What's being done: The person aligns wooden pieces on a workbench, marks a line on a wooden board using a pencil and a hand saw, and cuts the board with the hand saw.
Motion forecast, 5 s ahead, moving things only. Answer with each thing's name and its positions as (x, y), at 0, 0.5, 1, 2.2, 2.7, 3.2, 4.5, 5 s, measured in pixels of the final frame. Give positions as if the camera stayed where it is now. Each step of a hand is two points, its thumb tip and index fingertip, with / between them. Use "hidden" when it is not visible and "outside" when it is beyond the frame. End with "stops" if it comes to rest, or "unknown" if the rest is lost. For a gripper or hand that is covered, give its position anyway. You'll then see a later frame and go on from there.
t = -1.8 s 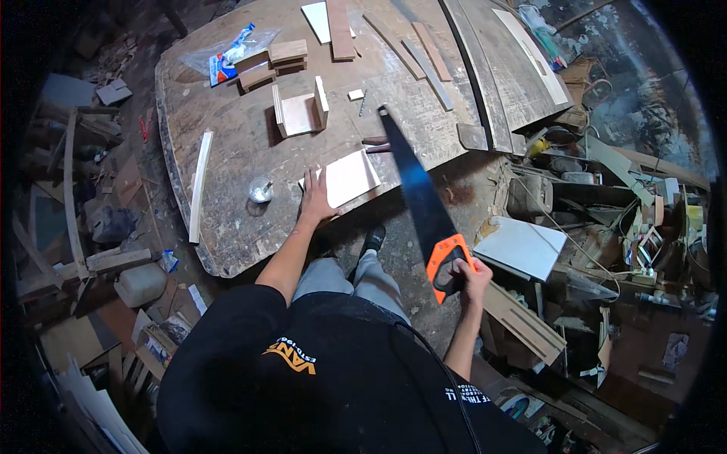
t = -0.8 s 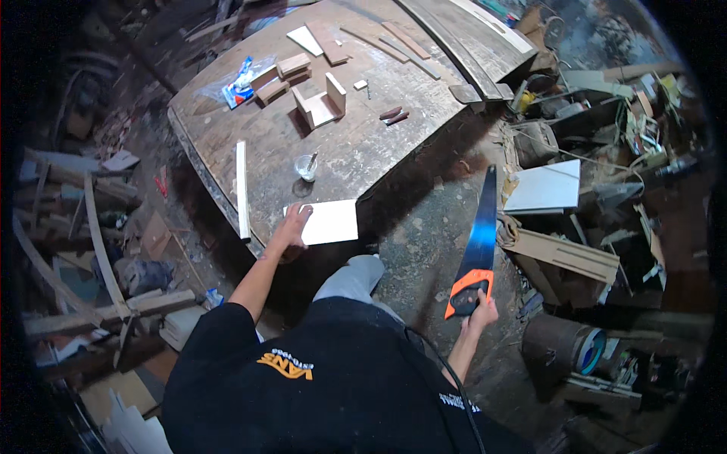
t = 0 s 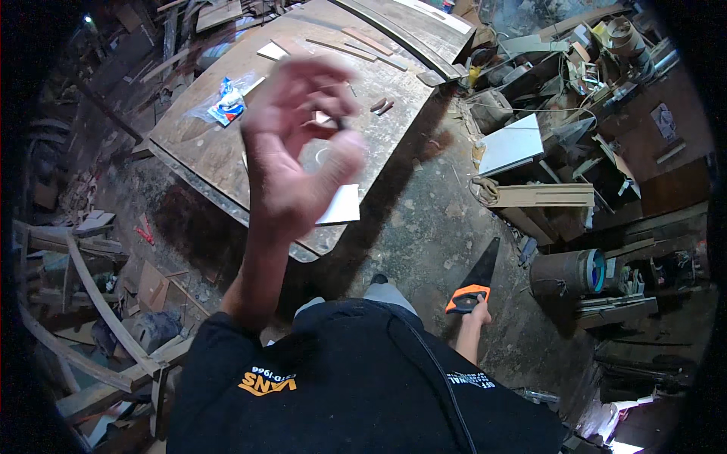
hand saw with orange handle: (477, 281) hidden hidden (440, 251) (376, 295) (381, 307) (392, 249) (382, 255)
left hand: (356, 144)/(351, 86) outside/(427, 361) outside (326, 218)/(323, 190) (313, 227)/(329, 199) (317, 223)/(336, 205) (328, 222)/(350, 205) (324, 224)/(343, 200)
right hand: (480, 295)/(477, 298) (437, 319)/(434, 321) (422, 333)/(419, 336) (450, 260)/(443, 267) (392, 303)/(386, 309) (399, 307)/(389, 316) (399, 255)/(392, 268) (395, 255)/(388, 272)

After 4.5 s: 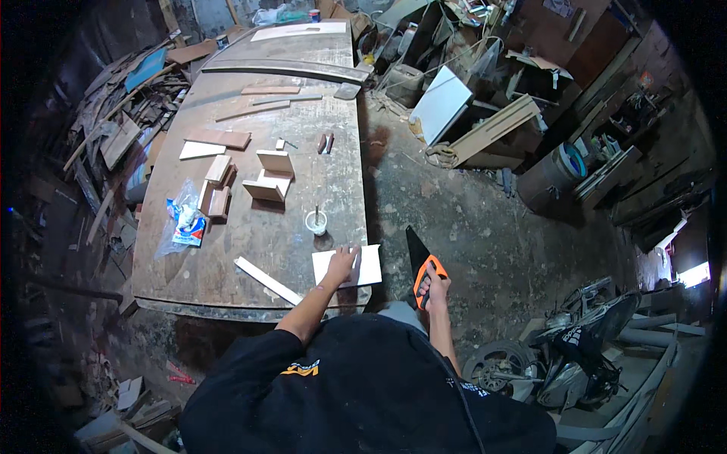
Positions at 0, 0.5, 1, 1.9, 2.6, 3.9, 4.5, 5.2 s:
hand saw with orange handle: (421, 261) (416, 271) (423, 278) (422, 274) (403, 249) (398, 258) (394, 256) (379, 260)
left hand: (347, 271)/(356, 246) (345, 276)/(348, 246) (344, 270)/(350, 243) (353, 281)/(363, 251) (351, 284)/(360, 266) (344, 284)/(349, 248) (356, 292)/(362, 254) (357, 292)/(363, 254)
right hand: (430, 262)/(432, 276) (426, 264)/(430, 281) (428, 269)/(432, 283) (425, 261)/(426, 276) (414, 247)/(419, 260) (409, 262)/(409, 276) (405, 253)/(405, 267) (387, 250)/(388, 266)

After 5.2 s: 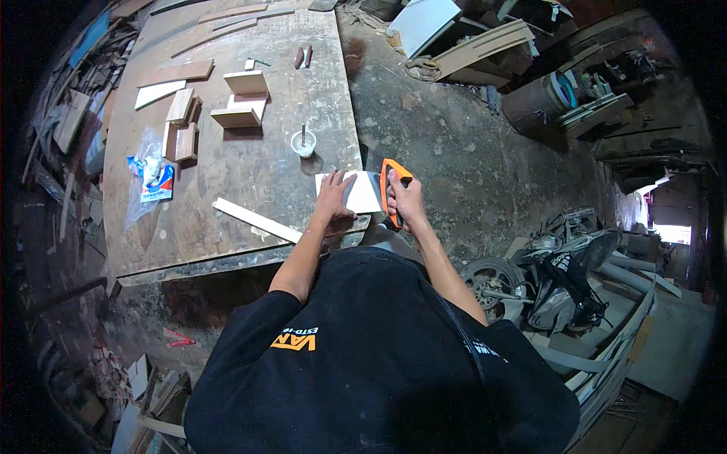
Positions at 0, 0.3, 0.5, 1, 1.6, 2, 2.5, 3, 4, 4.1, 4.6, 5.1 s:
left hand: (352, 217)/(355, 175) (353, 216)/(356, 174) (353, 217)/(357, 174) (354, 218)/(356, 175) (354, 219)/(349, 171) (358, 193)/(347, 170) (351, 177)/(346, 163) stops
right hand: (392, 170)/(393, 187) (384, 170)/(386, 185) (385, 169)/(387, 185) (381, 167)/(385, 184) (390, 159)/(389, 186) (389, 154)/(389, 182) (397, 163)/(395, 191) (371, 205)/(387, 209) (373, 200)/(389, 206) (372, 199)/(386, 203) (374, 200)/(388, 199) (372, 206)/(380, 206)

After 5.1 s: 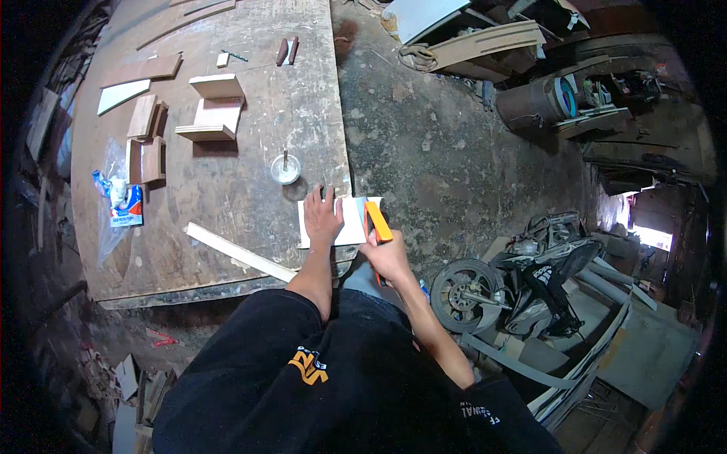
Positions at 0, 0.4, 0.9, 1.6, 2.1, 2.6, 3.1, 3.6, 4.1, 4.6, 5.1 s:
hand saw with orange handle: (367, 217) (367, 216) (365, 205) (369, 209) (368, 227) (369, 208) (368, 235) (370, 217) (370, 227) (373, 216) (366, 231)
right hand: (363, 244)/(372, 246) (363, 247)/(372, 248) (359, 234)/(369, 236) (364, 236)/(373, 237) (362, 258)/(373, 260) (360, 236)/(369, 240) (362, 266)/(371, 270) (362, 251)/(370, 253) (362, 253)/(371, 258) (362, 246)/(370, 249) (361, 259)/(369, 263)

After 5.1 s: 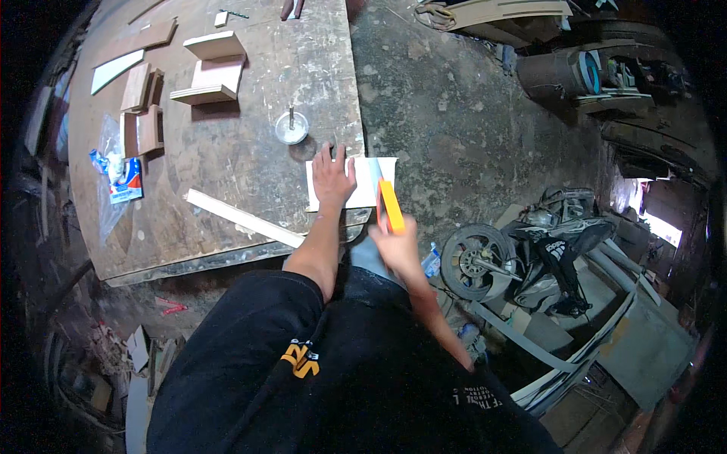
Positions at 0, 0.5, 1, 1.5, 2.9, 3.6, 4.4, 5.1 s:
hand saw with orange handle: (382, 195) (387, 215) (397, 211) (396, 201) (394, 189) (390, 190) (390, 178) (385, 177)
right hand: (376, 225)/(384, 230) (378, 259)/(390, 263) (380, 245)/(397, 256) (382, 228)/(398, 239) (378, 223)/(397, 233) (374, 220)/(394, 230) (371, 209)/(387, 219) (368, 204)/(382, 213)

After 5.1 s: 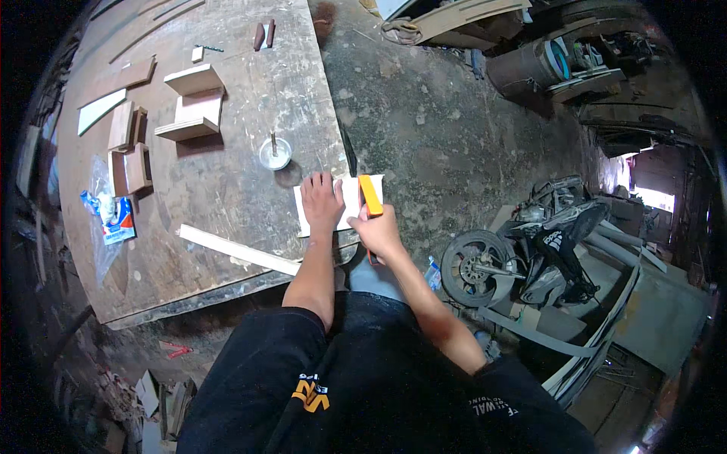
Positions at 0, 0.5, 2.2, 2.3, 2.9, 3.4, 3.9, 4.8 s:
hand saw with orange handle: (366, 193) (375, 223) (370, 206) (374, 222) (369, 217) (375, 224) (383, 227) (381, 222)
right hand: (354, 222)/(369, 229) (363, 259)/(386, 264) (360, 236)/(377, 243) (366, 254)/(384, 262) (358, 249)/(377, 255) (366, 266)/(389, 271) (407, 252)/(391, 252) (408, 241)/(398, 260)

